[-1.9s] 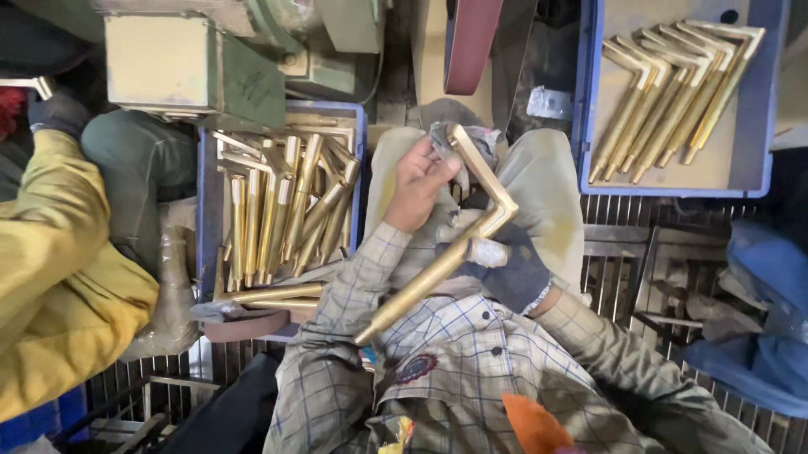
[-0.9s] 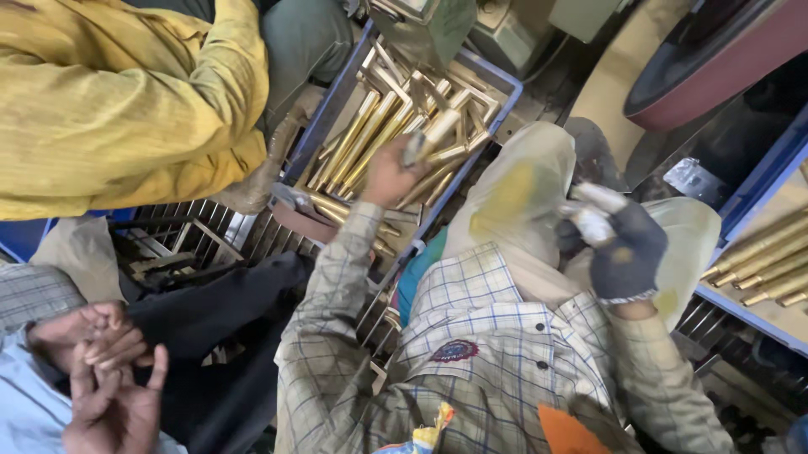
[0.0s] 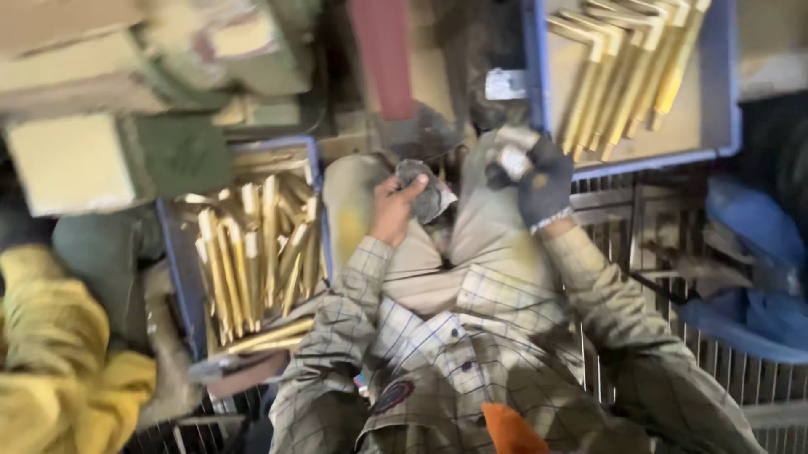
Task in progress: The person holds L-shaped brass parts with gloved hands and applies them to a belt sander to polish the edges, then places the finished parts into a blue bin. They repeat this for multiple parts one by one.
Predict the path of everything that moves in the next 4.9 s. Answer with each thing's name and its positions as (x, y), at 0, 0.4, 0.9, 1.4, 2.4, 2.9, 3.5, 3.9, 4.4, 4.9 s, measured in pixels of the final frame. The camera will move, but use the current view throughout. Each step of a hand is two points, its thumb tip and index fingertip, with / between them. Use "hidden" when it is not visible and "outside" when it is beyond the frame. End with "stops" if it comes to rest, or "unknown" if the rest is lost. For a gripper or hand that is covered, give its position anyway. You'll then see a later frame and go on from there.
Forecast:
L-shaped brass part: (583, 88) (574, 87) (572, 88) (575, 85) (522, 247) (561, 227) (513, 183) (504, 183) stops
small grey cloth pad: (424, 192) (420, 192) (425, 194) (428, 196) (396, 198) (396, 219) (417, 167) (414, 161) (413, 156) (419, 153)
left hand: (422, 180)/(422, 176) (419, 178)/(418, 176) (424, 182)/(424, 179) (426, 182)/(426, 180) (422, 214)/(415, 207) (431, 243)/(407, 211) (424, 184)/(409, 157) (421, 165)/(419, 153) (416, 153)/(422, 157) (419, 150)/(423, 154)
right hand: (506, 154)/(506, 137) (573, 133)/(594, 118) (537, 140)/(578, 124) (562, 121)/(569, 122) (604, 329)/(567, 281) (479, 235)/(492, 223) (474, 183)/(460, 180) (439, 205)/(441, 187) (440, 214)/(447, 200) (454, 186)/(451, 178)

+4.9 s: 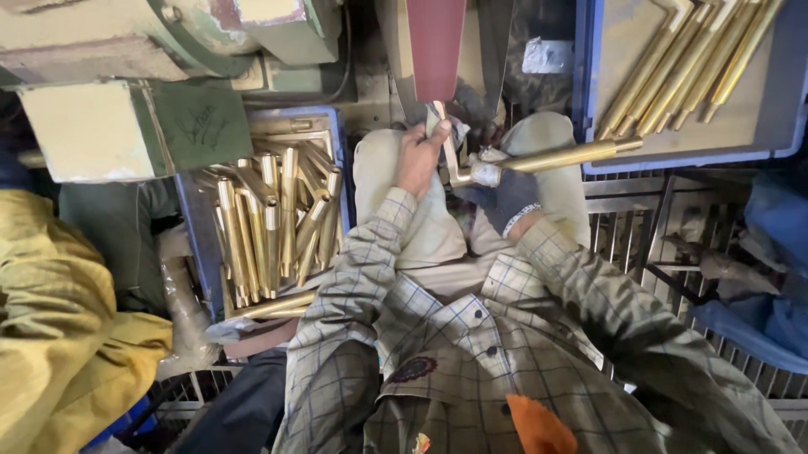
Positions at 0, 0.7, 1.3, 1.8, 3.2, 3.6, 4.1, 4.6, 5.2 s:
L-shaped brass part: (530, 163) (564, 152) (542, 140) (542, 135) (551, 67) (605, 195) (589, 212) (544, 76) (491, 67)
small grey cloth pad: (446, 126) (438, 152) (443, 128) (440, 132) (447, 129) (460, 193) (461, 167) (448, 130) (421, 127)
left hand: (446, 123)/(450, 128) (453, 169)/(447, 135) (449, 132)/(449, 133) (445, 126)/(438, 133) (453, 127)/(459, 131) (463, 192)/(472, 180) (457, 182)/(466, 165) (447, 124)/(451, 116) (422, 118)/(422, 111)
right hand: (482, 166)/(479, 158) (497, 166)/(514, 143) (484, 180)/(492, 155) (479, 186)/(496, 163) (505, 115)/(508, 88) (516, 221)/(525, 196) (544, 197)/(533, 172) (501, 138)/(516, 103) (459, 121)/(472, 90)

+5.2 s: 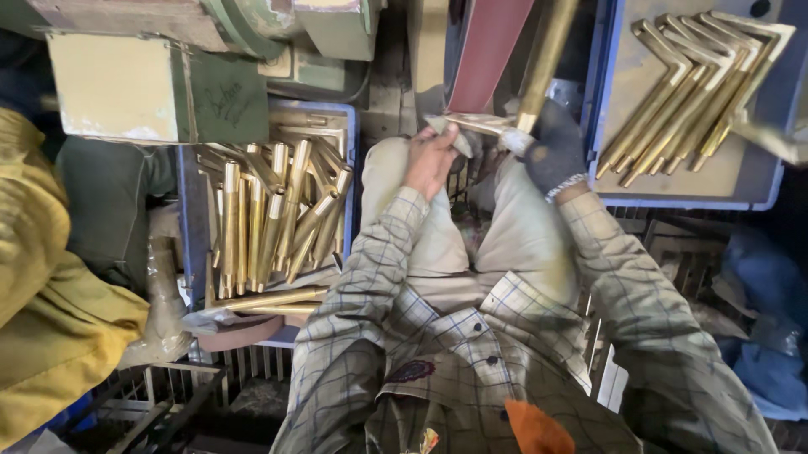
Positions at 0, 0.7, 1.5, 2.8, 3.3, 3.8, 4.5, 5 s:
L-shaped brass part: (537, 86) (548, 89) (559, 91) (629, 186) (640, 315) (676, 185) outside outside
small grey cloth pad: (451, 134) (462, 130) (469, 131) (485, 159) (472, 212) (446, 173) (470, 24) (433, 15)
left hand: (454, 126)/(454, 119) (466, 123)/(468, 116) (471, 118)/(476, 115) (490, 152)/(502, 144) (464, 232)/(473, 201) (455, 202)/(446, 144) (486, 37)/outside (447, 23)/(430, 11)
right hand: (505, 133)/(521, 104) (517, 125)/(528, 110) (517, 134)/(530, 120) (544, 228)/(564, 202) (568, 280)/(588, 246) (580, 225)/(607, 197) (647, 54)/(665, 25) (636, 7)/outside

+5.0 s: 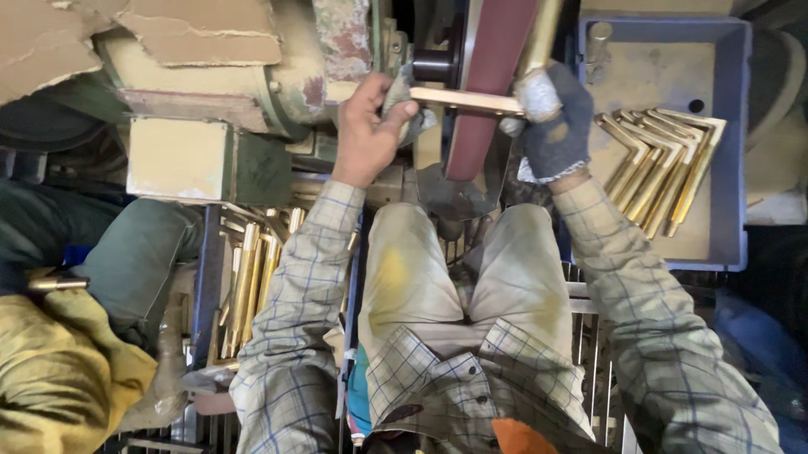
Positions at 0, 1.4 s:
right hand: (532, 88)/(523, 85) (555, 91)/(557, 74)

